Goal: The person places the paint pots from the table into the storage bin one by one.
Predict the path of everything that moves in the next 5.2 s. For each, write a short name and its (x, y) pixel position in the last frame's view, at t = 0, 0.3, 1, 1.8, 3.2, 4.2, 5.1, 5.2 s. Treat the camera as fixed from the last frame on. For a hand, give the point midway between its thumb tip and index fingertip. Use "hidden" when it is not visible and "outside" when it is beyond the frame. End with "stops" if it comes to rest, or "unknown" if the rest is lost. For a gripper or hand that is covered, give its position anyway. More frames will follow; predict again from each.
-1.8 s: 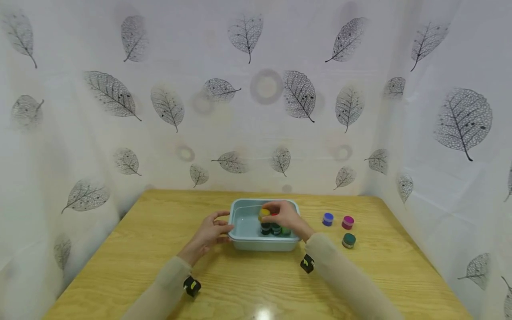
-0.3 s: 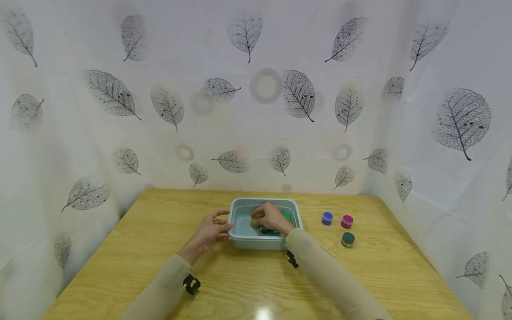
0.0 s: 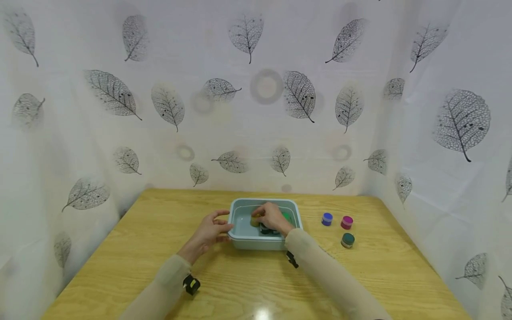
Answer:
dark teal paint pot: (348, 240) (348, 240) (348, 240) (348, 240) (348, 240) (347, 239) (343, 233) (342, 231)
right hand: (253, 218) (254, 218) (263, 217) (285, 214) (335, 224) (344, 237) (340, 234) (340, 231)

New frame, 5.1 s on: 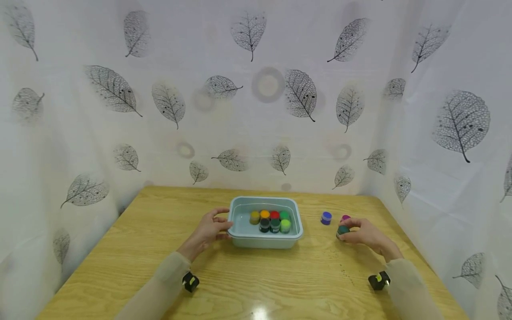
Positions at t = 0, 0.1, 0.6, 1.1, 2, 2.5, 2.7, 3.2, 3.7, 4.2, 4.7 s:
dark teal paint pot: (342, 232) (341, 230) (332, 222) (315, 221) (288, 216) (274, 216) (269, 217) (258, 218) (255, 219) (253, 222) (255, 224)
right hand: (340, 232) (339, 230) (331, 222) (313, 220) (287, 216) (272, 216) (266, 217) (255, 219) (251, 220) stops

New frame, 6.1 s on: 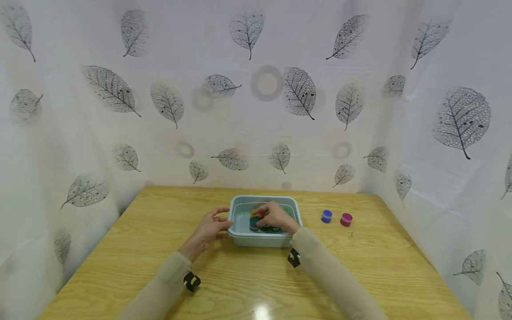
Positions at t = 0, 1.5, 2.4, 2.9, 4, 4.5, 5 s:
blue paint pot: (326, 216) (326, 216) (326, 216) (323, 218) (312, 212) (305, 204) (291, 206)
right hand: (254, 219) (305, 205) (325, 208) (320, 214) (310, 211) (303, 203) (288, 206)

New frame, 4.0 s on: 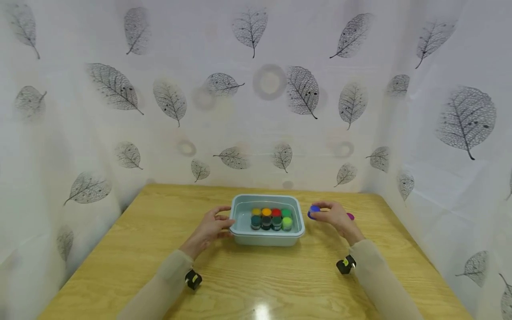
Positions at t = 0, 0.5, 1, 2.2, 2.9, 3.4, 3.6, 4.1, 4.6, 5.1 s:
blue paint pot: (314, 212) (307, 203) (293, 206) (255, 214) (246, 216) stops
right hand: (312, 210) (305, 202) (290, 205) (251, 213) (243, 215) (244, 213) (244, 214) (244, 214) (245, 213) (248, 211)

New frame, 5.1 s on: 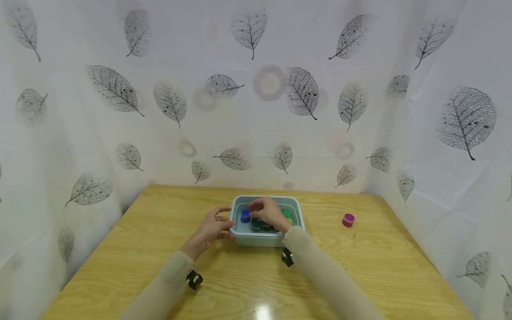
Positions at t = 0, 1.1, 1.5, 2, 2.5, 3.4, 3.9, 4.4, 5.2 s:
magenta paint pot: (348, 220) (348, 220) (348, 220) (348, 220) (348, 220) (349, 220) (350, 219) (346, 221) (331, 216)
right hand: (248, 212) (283, 205) (303, 201) (318, 205) (337, 204) (348, 216) (349, 219) (344, 221) (330, 216)

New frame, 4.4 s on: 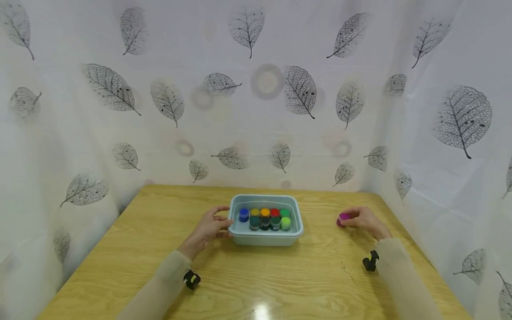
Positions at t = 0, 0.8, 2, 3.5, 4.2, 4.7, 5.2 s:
magenta paint pot: (343, 220) (329, 215) (294, 211) (249, 217) (245, 219) stops
right hand: (341, 219) (327, 214) (291, 211) (244, 218) stops

